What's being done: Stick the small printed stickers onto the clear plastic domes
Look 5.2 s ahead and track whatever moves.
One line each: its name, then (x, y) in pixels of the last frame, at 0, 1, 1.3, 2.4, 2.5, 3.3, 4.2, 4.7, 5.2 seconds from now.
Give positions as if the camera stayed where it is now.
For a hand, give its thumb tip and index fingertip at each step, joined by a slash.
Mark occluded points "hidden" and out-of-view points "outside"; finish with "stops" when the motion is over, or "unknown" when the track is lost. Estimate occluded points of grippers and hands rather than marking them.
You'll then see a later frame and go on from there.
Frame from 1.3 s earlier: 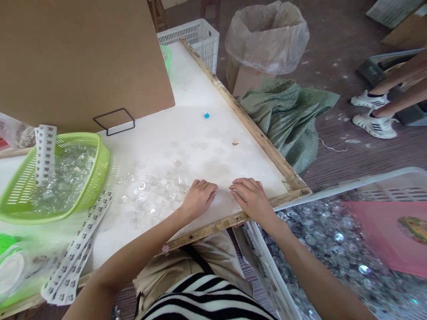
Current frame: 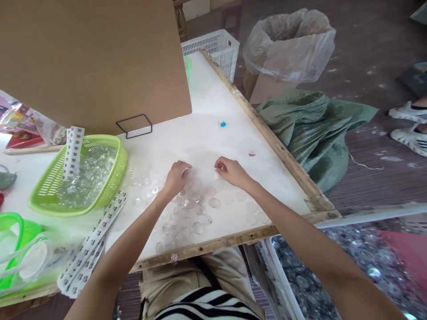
heap of clear plastic domes: (177, 204) (178, 204) (178, 205) (178, 206) (177, 207) (172, 209) (170, 209) (167, 208) (159, 209)
left hand: (187, 170)/(192, 168) (194, 180)/(200, 175) (188, 177)/(192, 172) (189, 177)/(193, 176) (188, 179)/(193, 176) (197, 209)/(199, 205) (204, 216)/(207, 210) (202, 221)/(203, 210) (202, 217)/(206, 209)
right hand: (216, 171)/(215, 169) (204, 183)/(201, 182) (203, 183)/(200, 182) (203, 182)/(198, 184) (198, 198)/(194, 195) (212, 209)/(205, 203) (216, 219)/(211, 215) (213, 204)/(207, 198) (214, 219)/(209, 208)

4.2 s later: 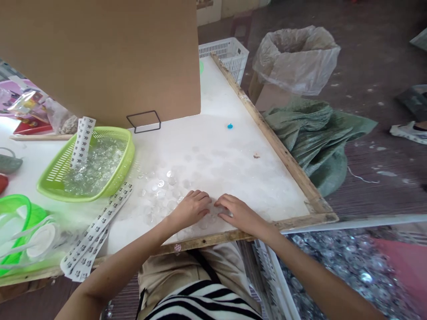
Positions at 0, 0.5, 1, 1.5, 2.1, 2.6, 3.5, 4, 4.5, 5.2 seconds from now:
heap of clear plastic domes: (176, 201) (174, 200) (167, 200) stops
left hand: (209, 210)/(212, 205) (206, 215)/(208, 205) (207, 211)/(211, 203) (213, 208)/(216, 208) (219, 212)/(222, 207) (227, 219)/(229, 210) (230, 222)/(232, 210) (223, 213)/(228, 211) (213, 221)/(219, 217) (211, 216)/(215, 215)
right hand: (220, 214)/(215, 209) (218, 200)/(212, 193) (219, 213)/(214, 202) (219, 206)/(218, 208) (232, 221)/(226, 211) (229, 211)/(229, 210) (231, 206)/(223, 205) (237, 220)/(231, 210) (231, 223)/(232, 221) (239, 212)/(237, 209)

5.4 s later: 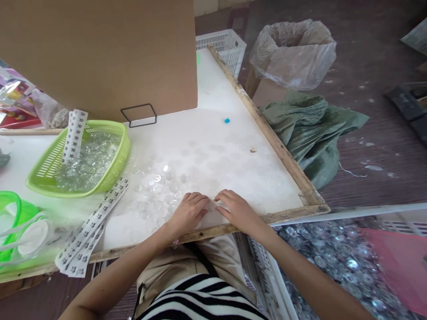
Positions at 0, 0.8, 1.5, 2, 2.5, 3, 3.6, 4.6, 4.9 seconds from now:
heap of clear plastic domes: (163, 196) (167, 202) (169, 200) (169, 199) (171, 198) (173, 198) (175, 196) (184, 194) (178, 199)
left hand: (205, 209)/(212, 204) (182, 179)/(188, 177) (202, 179)/(207, 173) (206, 184)/(212, 183) (217, 178)/(221, 175) (229, 182)/(227, 162) (233, 164)/(226, 146) (202, 158)/(197, 141) (193, 163)/(182, 146)
right hand: (219, 207)/(214, 204) (213, 207)/(213, 209) (215, 210)/(213, 206) (217, 206)/(216, 209) (231, 191)/(228, 192) (231, 184)/(230, 170) (234, 179)/(240, 163) (239, 175)/(247, 158) (238, 166)/(248, 149)

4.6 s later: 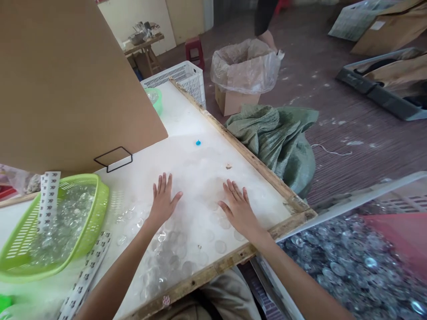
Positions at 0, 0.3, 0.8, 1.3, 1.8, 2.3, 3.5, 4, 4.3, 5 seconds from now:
left hand: (180, 191)/(171, 174) (174, 196)/(161, 181) (181, 182)/(171, 168) (174, 206)/(175, 194) (164, 195)/(165, 190) (159, 190)/(163, 184) (197, 168)/(189, 155) (185, 159)/(181, 150) (192, 185)/(194, 181) (179, 178)/(181, 178)
right hand: (219, 200)/(223, 181) (218, 190)/(222, 170) (220, 187)/(222, 169) (195, 200)/(189, 197) (178, 194)/(173, 194) (179, 183)/(174, 179) (214, 177)/(210, 178) (213, 178)/(209, 179) (209, 180)/(205, 182) (206, 178)/(206, 180)

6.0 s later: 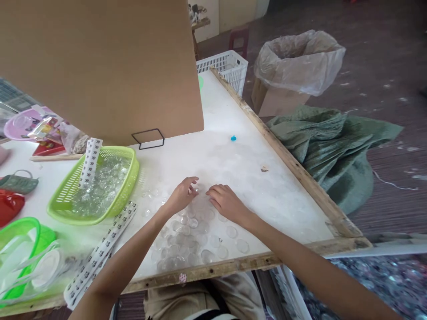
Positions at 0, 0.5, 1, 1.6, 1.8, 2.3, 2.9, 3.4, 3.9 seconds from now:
left hand: (194, 193)/(199, 181) (192, 192)/(197, 187) (192, 196)/(198, 193) (191, 189)/(196, 182) (197, 183)/(200, 177) (206, 191)/(207, 175) (223, 196)/(218, 176) (225, 172)/(219, 157) (221, 181)/(211, 163)
right hand: (211, 198)/(206, 197) (210, 193)/(209, 195) (208, 190)/(205, 189) (217, 183)/(213, 181) (217, 184)/(213, 181) (218, 205)/(210, 195) (264, 201)/(258, 198) (266, 206)/(260, 203) (260, 206)/(254, 202)

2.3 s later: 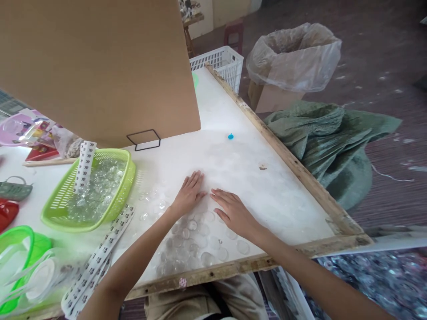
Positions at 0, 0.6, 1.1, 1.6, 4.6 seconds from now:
left hand: (205, 191)/(205, 175) (222, 197)/(216, 176) (223, 172)/(217, 156) (220, 181)/(209, 163) outside
right hand: (217, 207)/(208, 196) (263, 201)/(257, 198) (266, 206)/(260, 203) (259, 206)/(253, 202) (236, 176)/(233, 170)

